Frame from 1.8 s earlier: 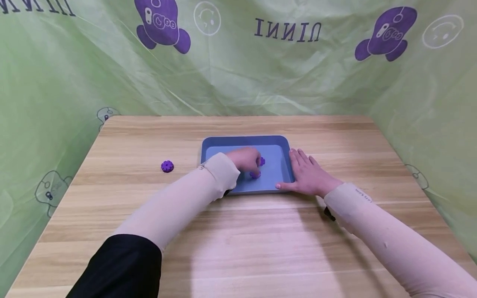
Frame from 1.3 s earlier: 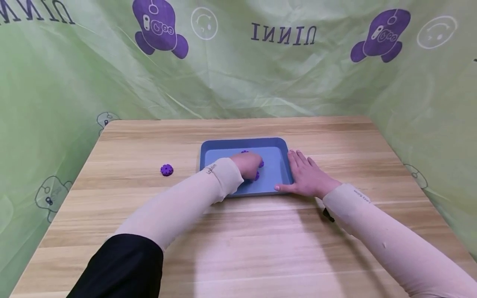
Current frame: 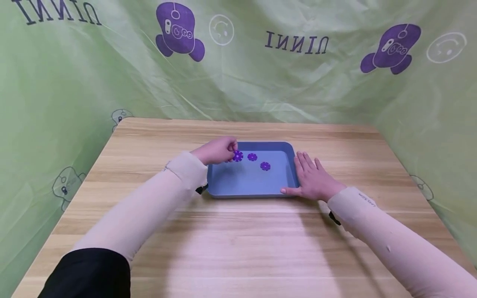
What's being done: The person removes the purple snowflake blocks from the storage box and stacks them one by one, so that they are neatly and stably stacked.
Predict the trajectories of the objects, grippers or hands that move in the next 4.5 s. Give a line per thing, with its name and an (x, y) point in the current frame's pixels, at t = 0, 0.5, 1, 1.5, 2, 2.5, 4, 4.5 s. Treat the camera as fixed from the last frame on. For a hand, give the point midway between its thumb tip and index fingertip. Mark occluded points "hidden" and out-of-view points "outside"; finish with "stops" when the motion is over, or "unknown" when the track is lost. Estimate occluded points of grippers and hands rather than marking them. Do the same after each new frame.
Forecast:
purple snowflake block: (238, 156) (216, 149) (194, 149) (175, 150) (173, 160) (174, 162) (177, 165) (177, 165)
left hand: (233, 154) (212, 148) (189, 148) (169, 150) (166, 157) (168, 160) (169, 161) (176, 144)

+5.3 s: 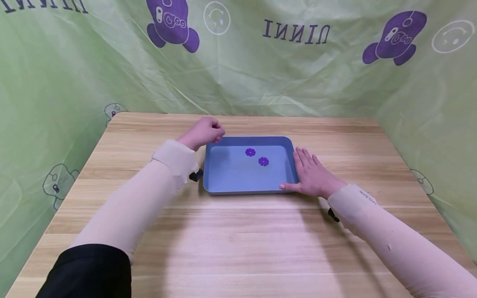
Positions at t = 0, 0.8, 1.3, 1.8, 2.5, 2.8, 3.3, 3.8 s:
purple snowflake block: (250, 152) (250, 152) (252, 152) (249, 152) (244, 153) (235, 143) (213, 143) (195, 145)
left hand: (222, 133) (248, 148) (250, 152) (251, 156) (239, 151) (231, 143) (209, 142) (190, 143)

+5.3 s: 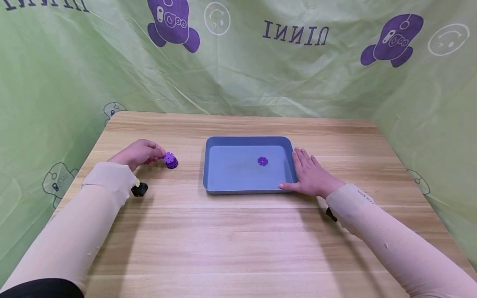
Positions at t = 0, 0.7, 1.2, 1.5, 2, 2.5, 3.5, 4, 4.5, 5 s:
left hand: (164, 155) (164, 156) (164, 157) (164, 156) (166, 155) (172, 164) (174, 145) (196, 135) (226, 132) (252, 139)

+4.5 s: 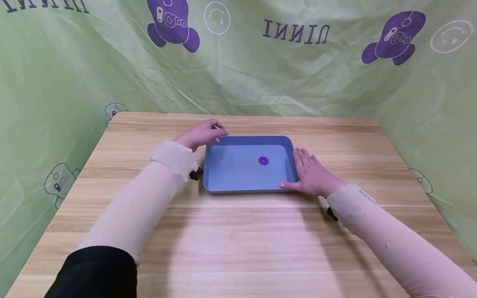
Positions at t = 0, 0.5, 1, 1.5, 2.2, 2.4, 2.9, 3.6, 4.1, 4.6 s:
purple snowflake block: (263, 161) (263, 161) (263, 161) (265, 161) (258, 158) (258, 150) (223, 140) (189, 142) (171, 149) (170, 156)
left hand: (226, 132) (252, 139) (265, 157) (263, 163) (257, 154) (253, 149) (219, 139) (184, 140) (166, 148) (165, 154)

